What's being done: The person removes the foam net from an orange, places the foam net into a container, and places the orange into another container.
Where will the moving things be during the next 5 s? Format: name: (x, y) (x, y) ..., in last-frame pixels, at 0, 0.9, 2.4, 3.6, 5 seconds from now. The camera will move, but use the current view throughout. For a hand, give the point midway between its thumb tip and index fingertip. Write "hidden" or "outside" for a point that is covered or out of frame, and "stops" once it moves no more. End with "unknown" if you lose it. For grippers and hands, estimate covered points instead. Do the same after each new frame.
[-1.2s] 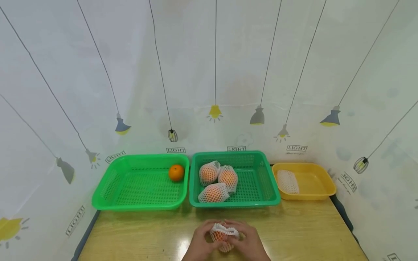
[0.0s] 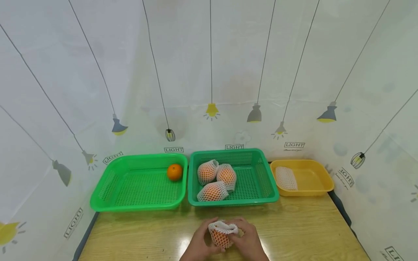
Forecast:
white foam net: (223, 233) (226, 229) (281, 169) (284, 176) (286, 173)
right hand: (224, 223) (228, 218) (281, 159) (283, 171) (287, 165)

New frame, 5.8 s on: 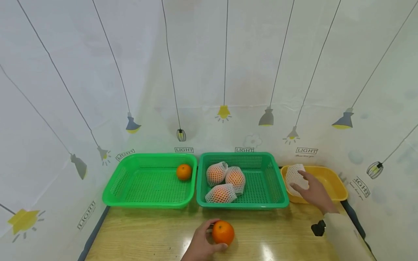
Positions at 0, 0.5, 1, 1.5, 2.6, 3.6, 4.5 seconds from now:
orange: (223, 233) (216, 223) (199, 201) (181, 174) (167, 163) (168, 169) (168, 170)
left hand: (223, 227) (216, 216) (201, 195) (184, 171) (171, 161) (172, 167) (171, 165)
right hand: (290, 175) (282, 181) (280, 184) stops

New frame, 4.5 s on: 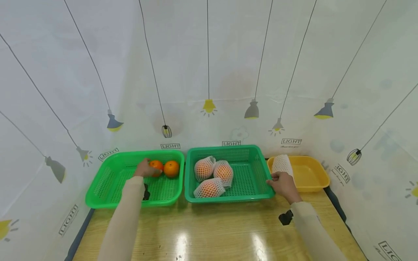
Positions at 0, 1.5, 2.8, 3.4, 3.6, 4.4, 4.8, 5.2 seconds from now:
orange: (209, 189) (209, 189) (209, 189) (210, 188) (210, 188) (209, 181) stops
white foam net: (210, 188) (210, 188) (210, 188) (213, 187) (213, 188) (211, 180) (209, 177) (208, 179)
left hand: (158, 163) (174, 157) (212, 177) (214, 185) (214, 185) (211, 176) (210, 170) (209, 173)

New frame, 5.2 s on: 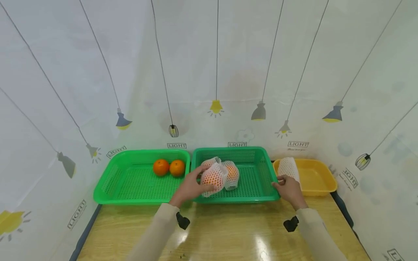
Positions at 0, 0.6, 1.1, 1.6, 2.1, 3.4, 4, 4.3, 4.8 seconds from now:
orange: (213, 180) (216, 194) (219, 209) (220, 222) (224, 227) (225, 234) stops
white foam net: (214, 179) (216, 194) (219, 211) (220, 223) (224, 229) stops
left hand: (214, 173) (215, 188) (217, 204) (219, 215) (224, 219) (225, 220) (224, 218) (223, 219) (225, 222)
right hand: (273, 178) (267, 177) (246, 190) (230, 213) (225, 218) (225, 220) (227, 218) (227, 219) (226, 221)

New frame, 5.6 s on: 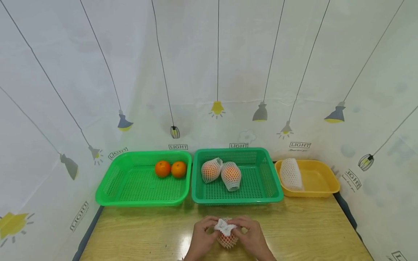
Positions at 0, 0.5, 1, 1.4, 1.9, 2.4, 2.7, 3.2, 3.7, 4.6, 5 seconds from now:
white foam net: (227, 233) (226, 231) (226, 230) (226, 230) (225, 230) (228, 226) (236, 217) (263, 195) (289, 173) (319, 171) (320, 173)
left hand: (223, 222) (223, 219) (224, 226) (227, 225) (227, 225) (227, 225) (229, 228) stops
right hand: (228, 221) (227, 221) (228, 220) (230, 220) (228, 219) (232, 214) (239, 205) (264, 184) (291, 165) (315, 163) (318, 165)

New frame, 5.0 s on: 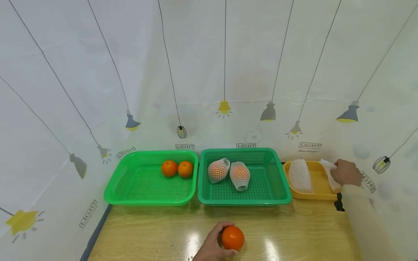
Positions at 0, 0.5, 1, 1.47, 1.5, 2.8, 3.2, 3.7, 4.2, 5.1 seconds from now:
orange: (233, 239) (233, 239) (232, 238) (232, 238) (232, 238) (209, 215) (199, 203) (180, 181) (163, 165) (151, 163)
white foam net: (331, 175) (323, 177) (316, 180) (321, 184) stops
left hand: (235, 230) (235, 231) (235, 230) (234, 231) (235, 231) (211, 208) (201, 197) (185, 177) (168, 160) (153, 160)
right hand: (329, 167) (322, 174) (309, 177) (312, 171) (313, 171) (283, 178) (282, 182) stops

